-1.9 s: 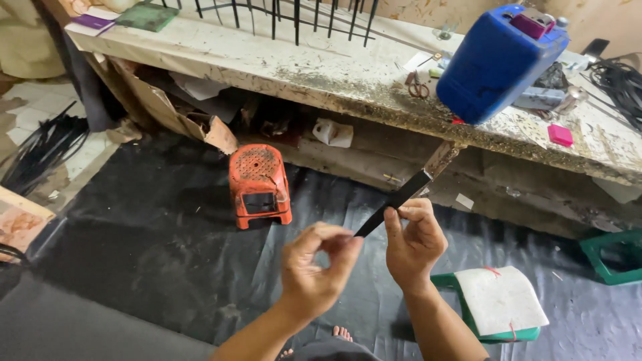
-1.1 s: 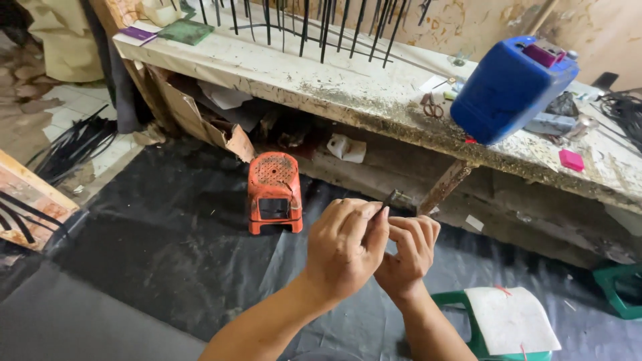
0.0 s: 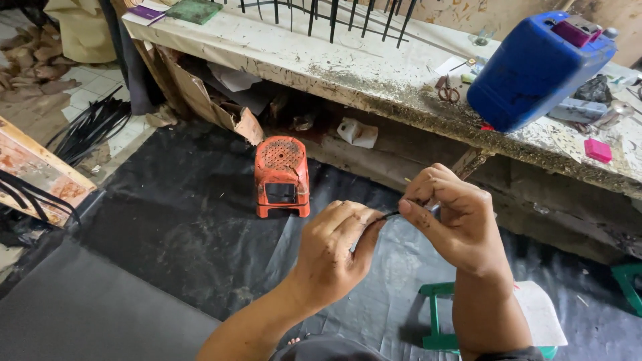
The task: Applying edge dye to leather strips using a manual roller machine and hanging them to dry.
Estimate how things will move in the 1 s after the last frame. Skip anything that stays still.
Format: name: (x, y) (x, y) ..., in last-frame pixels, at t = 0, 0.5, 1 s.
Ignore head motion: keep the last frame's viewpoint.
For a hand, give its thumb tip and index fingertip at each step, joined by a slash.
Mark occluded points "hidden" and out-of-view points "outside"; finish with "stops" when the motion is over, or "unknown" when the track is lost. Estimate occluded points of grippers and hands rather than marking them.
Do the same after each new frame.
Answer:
black leather strip: (385, 216) (377, 214) (239, 245)
left hand: (382, 219)/(384, 217) (377, 216)/(377, 213) (260, 166)/(264, 161)
right hand: (398, 203)/(416, 217) (428, 177)/(434, 206) (322, 145)/(343, 165)

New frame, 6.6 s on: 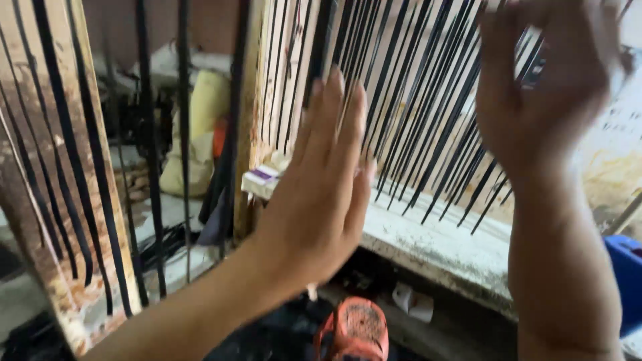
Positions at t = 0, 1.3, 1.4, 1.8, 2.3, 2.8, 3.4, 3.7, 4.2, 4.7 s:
black leather strip: hidden (387, 202) (387, 202) (387, 202) (387, 202) (387, 209) (402, 219) (438, 224) (479, 236) (525, 266)
left hand: (371, 166)/(350, 92) (603, 331)/(601, 338) (594, 318)/(591, 323) (560, 276)/(558, 281) (522, 246)/(521, 249) (505, 236)/(502, 240) (501, 243)/(498, 245) (519, 247)/(517, 245) (567, 251)/(569, 250) (630, 236)/(630, 240)

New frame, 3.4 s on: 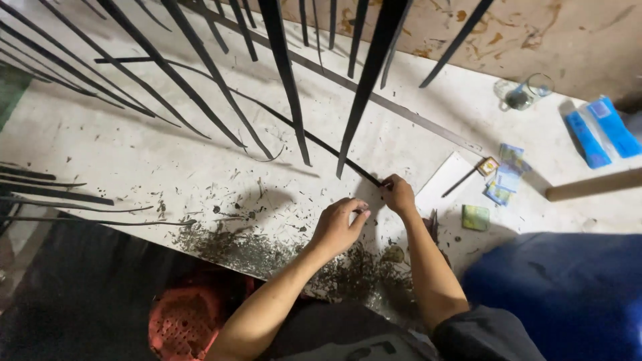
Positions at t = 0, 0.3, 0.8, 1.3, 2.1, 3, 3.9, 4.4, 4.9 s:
black leather strip: (246, 97) (277, 138) (328, 193) (406, 261) (440, 286) (449, 287) (557, 333) (546, 323) (558, 352)
left hand: (368, 215)/(367, 210) (390, 246)/(392, 232) (471, 327)/(481, 317) outside outside outside outside outside outside
right hand: (381, 189)/(383, 184) (418, 246)/(415, 242) (492, 330)/(504, 333) outside outside outside outside outside outside

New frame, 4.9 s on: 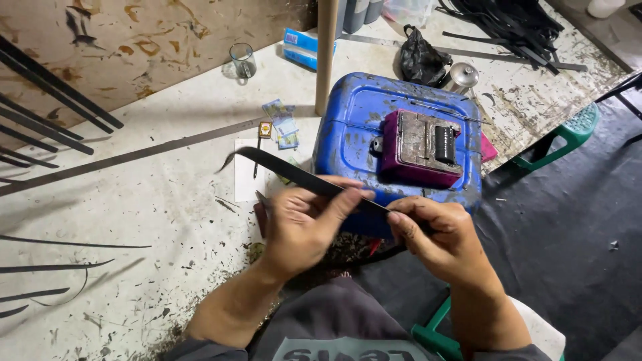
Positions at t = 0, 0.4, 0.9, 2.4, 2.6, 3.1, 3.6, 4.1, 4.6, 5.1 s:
black leather strip: (373, 205) (382, 197) (372, 171) (371, 52) (386, 45) (400, 33) (399, 37) (396, 42) (377, 46) (337, 89)
left hand: (356, 187)/(354, 182) (359, 180)/(358, 176) (323, 139)/(326, 135) (461, 111)/(462, 99) (473, 101)/(478, 85) (486, 84)/(473, 89) (483, 87)/(470, 95) (488, 90)/(475, 99) (452, 94)/(444, 96) (388, 120)/(384, 121)
right hand: (392, 214)/(385, 220) (404, 207)/(396, 209) (429, 206)/(425, 210) (461, 144)/(464, 136) (455, 136)/(462, 132) (453, 126)/(455, 120) (456, 127)/(454, 119) (462, 131)/(463, 125) (454, 132)/(455, 125) (441, 130)/(444, 131)

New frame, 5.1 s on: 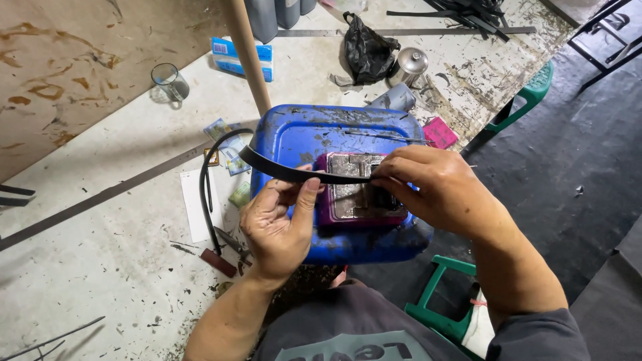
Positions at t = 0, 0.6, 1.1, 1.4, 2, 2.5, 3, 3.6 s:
black leather strip: (247, 153) (256, 145) (261, 155) (264, 152) (262, 152) (258, 152) stops
left hand: (313, 181)/(310, 181) (348, 180)/(358, 161) (362, 182)/(360, 184) (368, 184)/(373, 180) (374, 184)/(368, 184) stops
right hand: (376, 178)/(380, 179) (383, 179)/(377, 180) (385, 178)/(390, 181) (397, 181)/(401, 181) (394, 179)/(402, 181) (394, 177)/(400, 181) (398, 178)/(405, 181) (410, 182)/(416, 187)

